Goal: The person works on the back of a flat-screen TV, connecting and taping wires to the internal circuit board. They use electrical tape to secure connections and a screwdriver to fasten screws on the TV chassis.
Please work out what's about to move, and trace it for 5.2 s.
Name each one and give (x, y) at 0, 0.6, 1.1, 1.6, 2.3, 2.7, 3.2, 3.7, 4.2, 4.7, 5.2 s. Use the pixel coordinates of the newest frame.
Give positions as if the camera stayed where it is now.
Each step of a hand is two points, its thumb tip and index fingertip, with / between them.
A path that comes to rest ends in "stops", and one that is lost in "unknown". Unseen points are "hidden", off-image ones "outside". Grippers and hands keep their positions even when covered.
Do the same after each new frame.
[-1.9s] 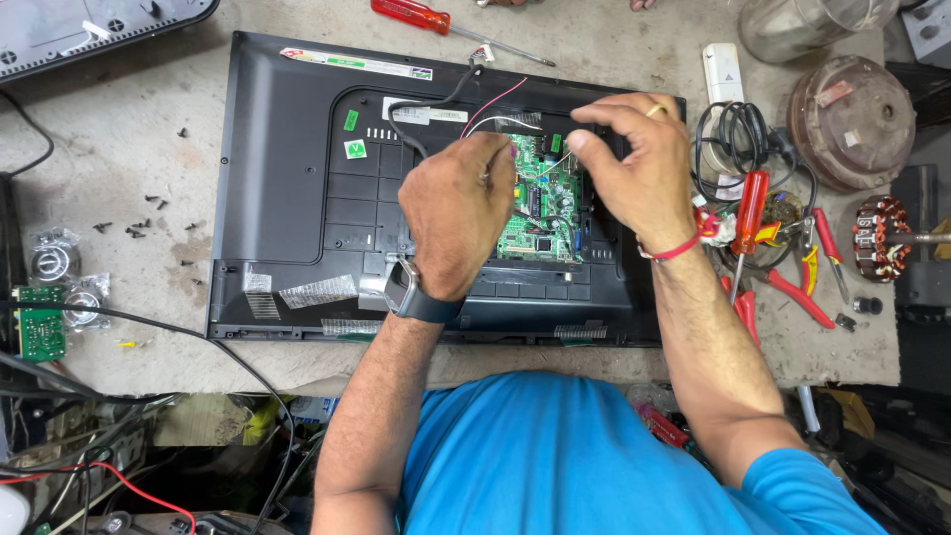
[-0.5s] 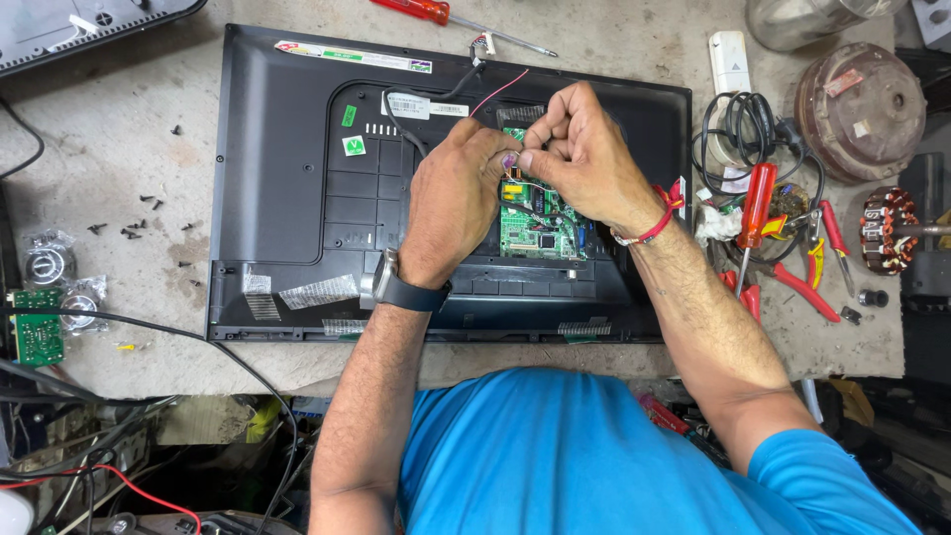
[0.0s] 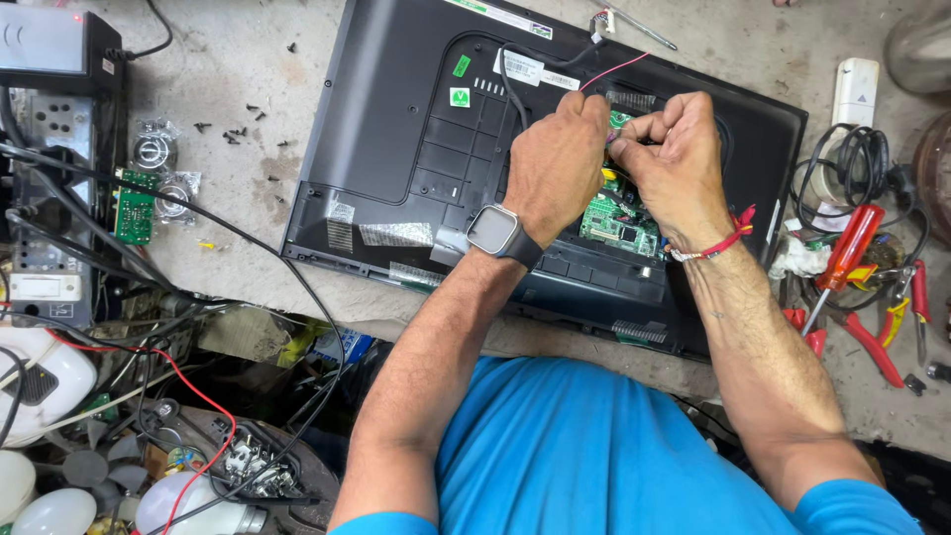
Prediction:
thin white wire: hidden hidden hidden (636, 114) (594, 109) (591, 111) (586, 112) (616, 136) hidden hidden hidden
short red and white connector lead: (612, 144) (612, 164) (646, 166) (644, 168) (633, 181) (634, 174) (617, 149) (633, 180) (618, 149) stops
left hand: (591, 158)/(593, 125) (585, 141)/(586, 120) (596, 134)/(588, 123) (620, 134)/(622, 125) (624, 149)/(623, 138) (626, 158)/(615, 122) (600, 154)/(617, 131) (608, 146)/(614, 135) (603, 145)/(607, 131) (598, 143)/(603, 128) (596, 140)/(600, 128)
right hand: (617, 146)/(661, 119) (617, 174)/(657, 140) (636, 194)/(642, 180) (659, 130)/(661, 131) (634, 148)/(634, 143) (645, 145)/(646, 148) (635, 147)/(638, 152) (646, 133)/(647, 113) (623, 142)/(639, 138) (625, 140)/(627, 120) (624, 152)/(633, 113)

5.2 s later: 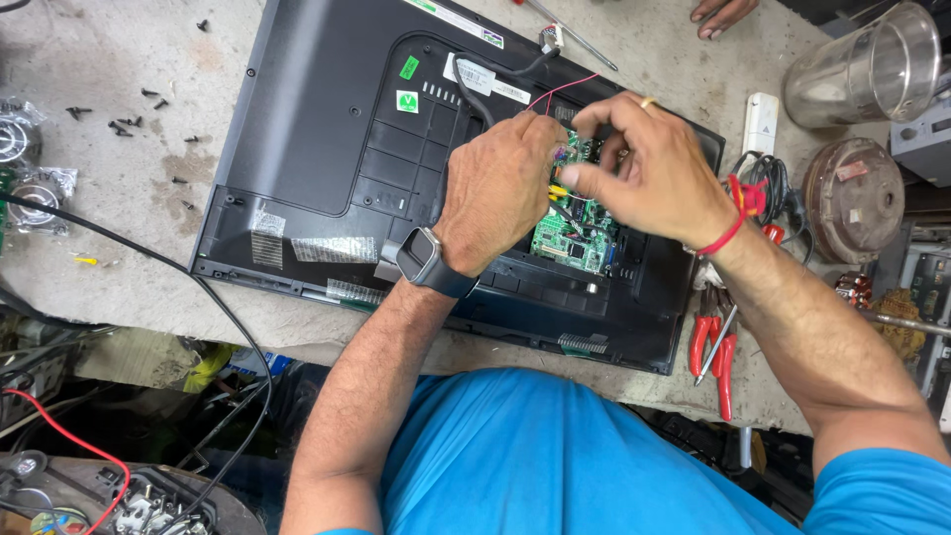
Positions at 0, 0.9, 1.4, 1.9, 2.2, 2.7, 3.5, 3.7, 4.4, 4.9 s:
thin white wire: hidden hidden hidden hidden hidden (527, 110) (538, 116) (545, 114) (593, 116) (593, 116)
short red and white connector lead: (569, 155) (567, 164) (567, 166) (565, 167) (566, 163) (562, 161) (566, 185) (595, 202) (648, 163) (641, 192)
left hand: (550, 151)/(554, 139) (545, 150)/(549, 145) (546, 150)/(548, 143) (546, 156)/(549, 143) (546, 152)/(546, 144) (537, 153)/(545, 143) (535, 164)/(548, 112) (534, 170)/(545, 118) (575, 152)/(567, 116) (626, 183)/(631, 165)
right hand: (579, 165)/(587, 127) (574, 152)/(588, 145) (579, 156)/(584, 133) (572, 152)/(586, 127) (571, 154)/(582, 153) (569, 153)/(579, 142) (578, 138)/(592, 157) (624, 122)/(616, 135) (627, 182)/(657, 162) (628, 211)/(684, 165)

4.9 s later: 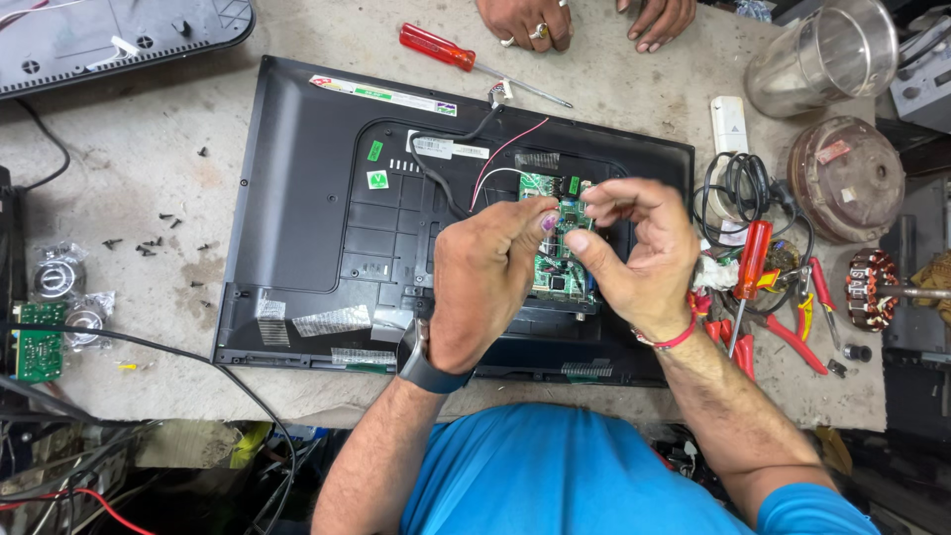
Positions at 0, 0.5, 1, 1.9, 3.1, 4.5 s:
thin red and black wire: (505, 144) (505, 144) (505, 144) (505, 144) (531, 164) (508, 164)
short red and white connector lead: (568, 221) (556, 230) (560, 242) (553, 241) (539, 206) (520, 203)
left hand: (549, 217)/(552, 200) (529, 252)/(543, 209) (539, 262)/(552, 238) (508, 190)/(514, 185) (525, 180)/(530, 170) (504, 174)/(494, 183)
right hand: (564, 240)/(601, 191) (568, 236)/(605, 199) (570, 251)/(601, 210) (571, 299)/(625, 249) (541, 174)/(557, 140) (517, 182)/(547, 144)

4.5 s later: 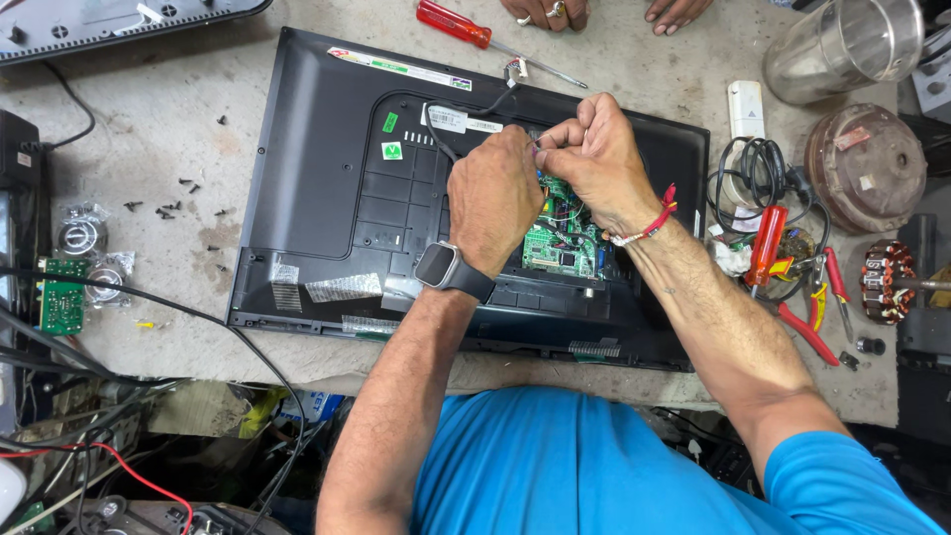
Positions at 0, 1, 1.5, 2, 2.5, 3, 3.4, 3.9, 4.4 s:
thin red and black wire: (535, 143) (545, 142) (536, 145) (542, 149) (538, 157) (539, 161) (535, 162) (528, 163) (525, 157)
short red and white connector lead: (547, 178) (558, 178) (550, 179) (551, 184) (562, 213) (553, 198) stops
left hand: (533, 148)/(522, 157) (539, 148)/(536, 145) (523, 170)/(529, 137) (526, 167)/(538, 138) (521, 172)/(532, 147) (523, 169)/(532, 157) (521, 177)/(530, 160) stops
right hand: (544, 159)/(576, 121) (560, 155)/(560, 145) (556, 153)/(549, 142) (551, 154)/(559, 150) (552, 145)/(561, 158) (557, 161)/(553, 145) (554, 157)/(561, 160) (548, 162)/(553, 153) (554, 161)/(549, 150)

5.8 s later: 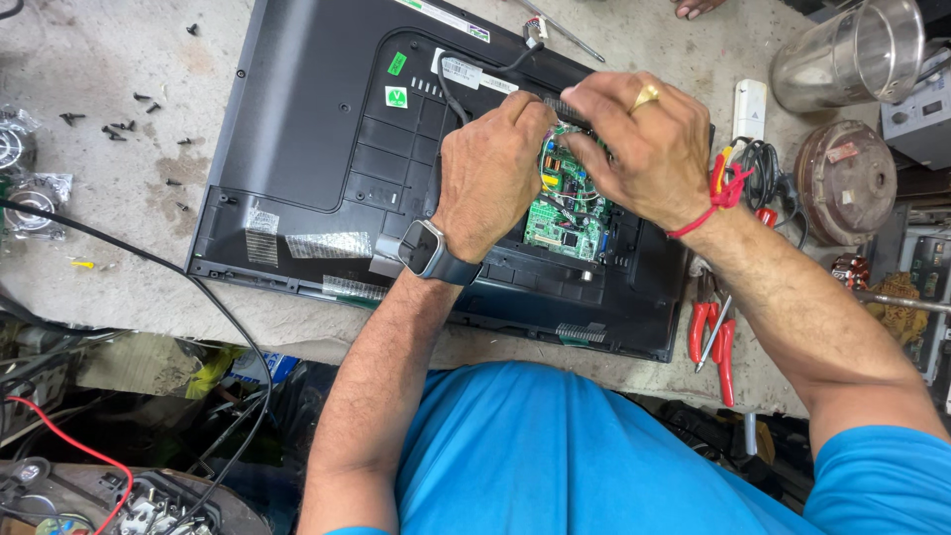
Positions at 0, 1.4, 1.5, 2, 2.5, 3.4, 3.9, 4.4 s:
thin red and black wire: (554, 119) (544, 110) (545, 109) (539, 112) (534, 107) (490, 122) (500, 129) (529, 155)
short red and white connector lead: (566, 172) (543, 148) (544, 147) (540, 159) (532, 158) (542, 167) (546, 161) (536, 172)
left hand: (530, 135)/(546, 119) (524, 127)/(536, 104) (523, 126)/(533, 104) (524, 123)/(529, 106) (530, 108)/(511, 81) (484, 88)/(485, 71) (495, 91)/(494, 79) (520, 112)/(514, 83)
right hand: (563, 140)/(575, 107) (560, 100)/(574, 112) (558, 92)/(577, 113) (552, 112)/(558, 94) (542, 94)/(537, 97) (532, 120)/(539, 94) (544, 82)/(549, 76) (566, 156)/(571, 142)

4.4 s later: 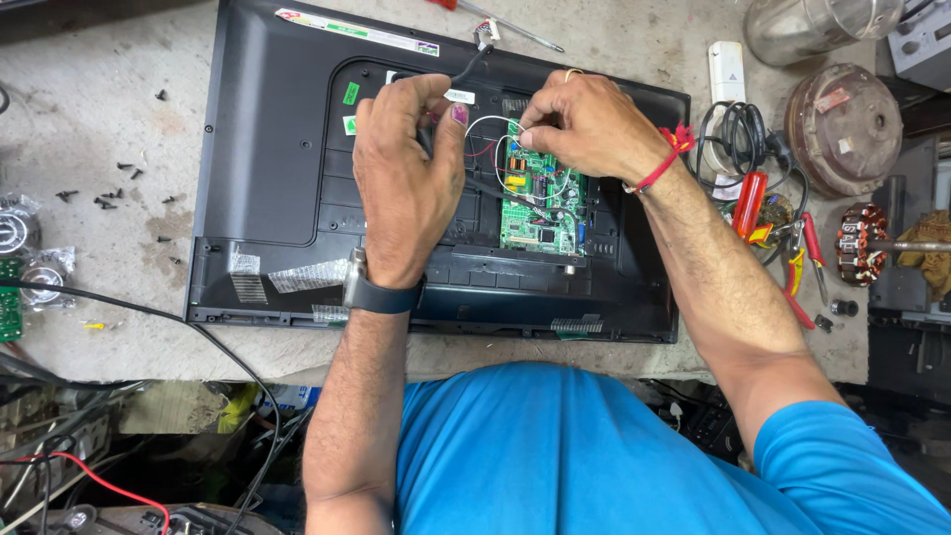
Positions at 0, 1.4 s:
thin red and black wire: (475, 150) (496, 87)
thin white wire: (495, 117) (524, 131)
short red and white connector lead: (498, 163) (527, 162)
left hand: (458, 109)/(446, 81) (507, 148)/(518, 125)

